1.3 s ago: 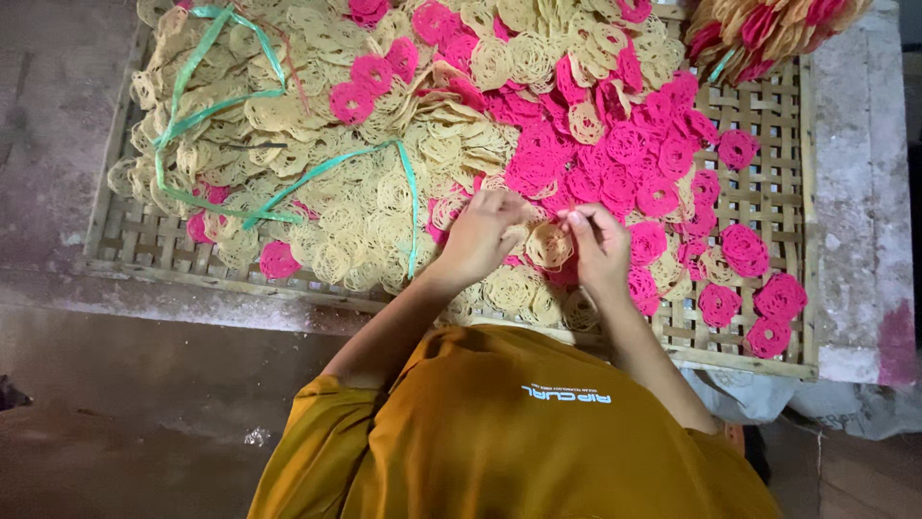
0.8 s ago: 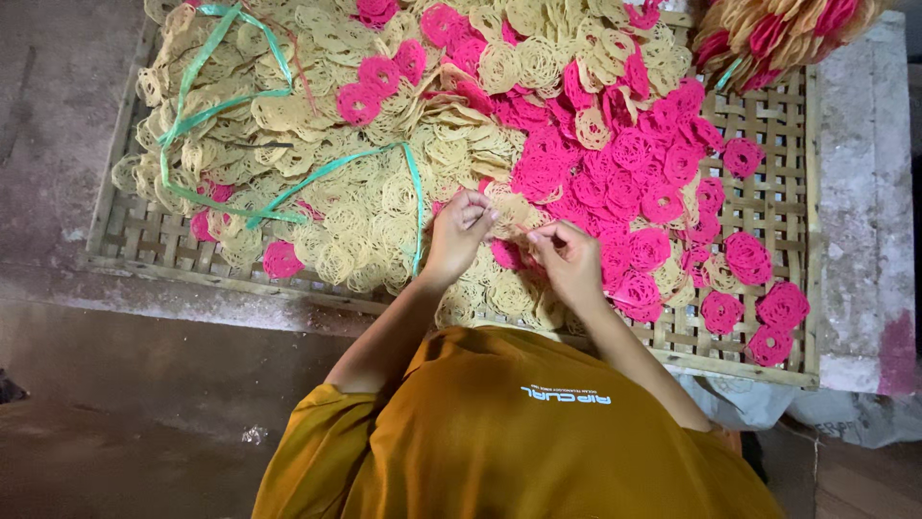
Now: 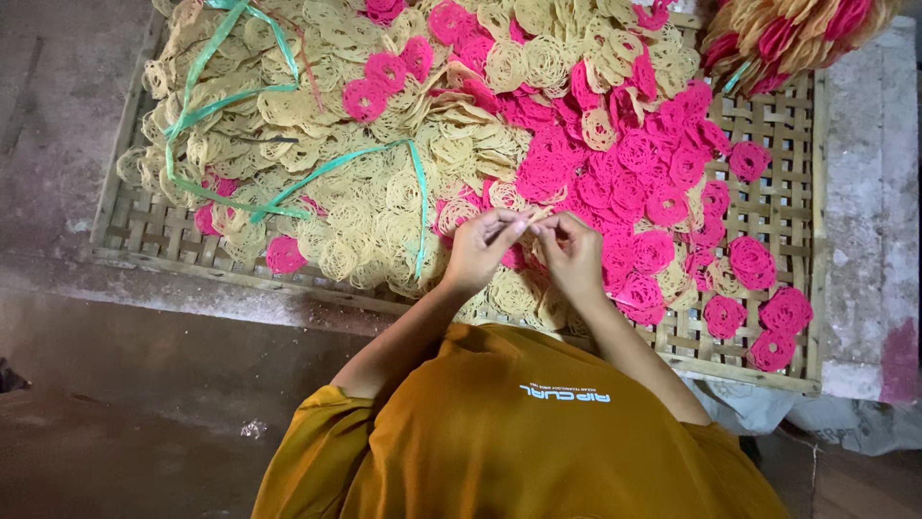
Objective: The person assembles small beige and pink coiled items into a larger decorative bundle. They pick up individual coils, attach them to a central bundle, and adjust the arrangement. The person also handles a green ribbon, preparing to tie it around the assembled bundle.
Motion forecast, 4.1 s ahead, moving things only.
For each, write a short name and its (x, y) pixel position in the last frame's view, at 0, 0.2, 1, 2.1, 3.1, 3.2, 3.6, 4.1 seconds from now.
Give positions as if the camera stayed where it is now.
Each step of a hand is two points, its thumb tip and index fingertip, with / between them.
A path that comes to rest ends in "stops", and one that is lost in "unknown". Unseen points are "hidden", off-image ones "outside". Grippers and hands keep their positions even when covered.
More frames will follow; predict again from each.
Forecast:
beige coil: (457, 218) (457, 218) (463, 215) (498, 218) (544, 212) (546, 217) hidden hidden
left hand: (521, 226)/(529, 224) (533, 228)/(543, 218) (477, 220)/(472, 185) (490, 220)/(497, 206) (524, 235)/(530, 221) (525, 228)/(538, 217) (563, 221)/(588, 208) (484, 183)/(490, 174)
right hand: (540, 227)/(536, 228) (560, 224)/(547, 228) (559, 229)/(550, 222) (526, 228)/(525, 227) (542, 227)/(535, 228) (544, 228)/(538, 225) (574, 229)/(567, 224) (542, 218)/(538, 211)

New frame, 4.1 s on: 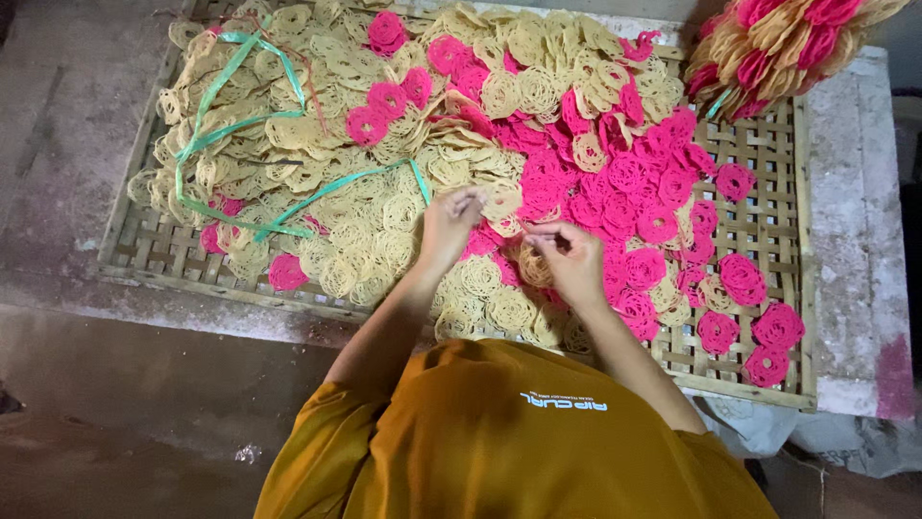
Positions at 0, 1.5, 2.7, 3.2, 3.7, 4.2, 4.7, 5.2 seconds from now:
beige coil: hidden hidden (452, 208) (468, 194) (494, 214) (505, 216) (534, 226) hidden
left hand: (479, 203)/(485, 194) (514, 235)/(524, 198) (448, 203)/(457, 197) (455, 205)/(458, 185) (481, 225)/(486, 203) (488, 227)/(496, 204) (512, 235)/(524, 216) (460, 186)/(469, 162)
right hand: (534, 236)/(530, 229) (557, 238)/(551, 232) (511, 235)/(509, 237) (510, 238)/(508, 238) (515, 237)/(513, 238) (514, 238)/(516, 236) (545, 235)/(539, 228) (555, 235)/(543, 231)

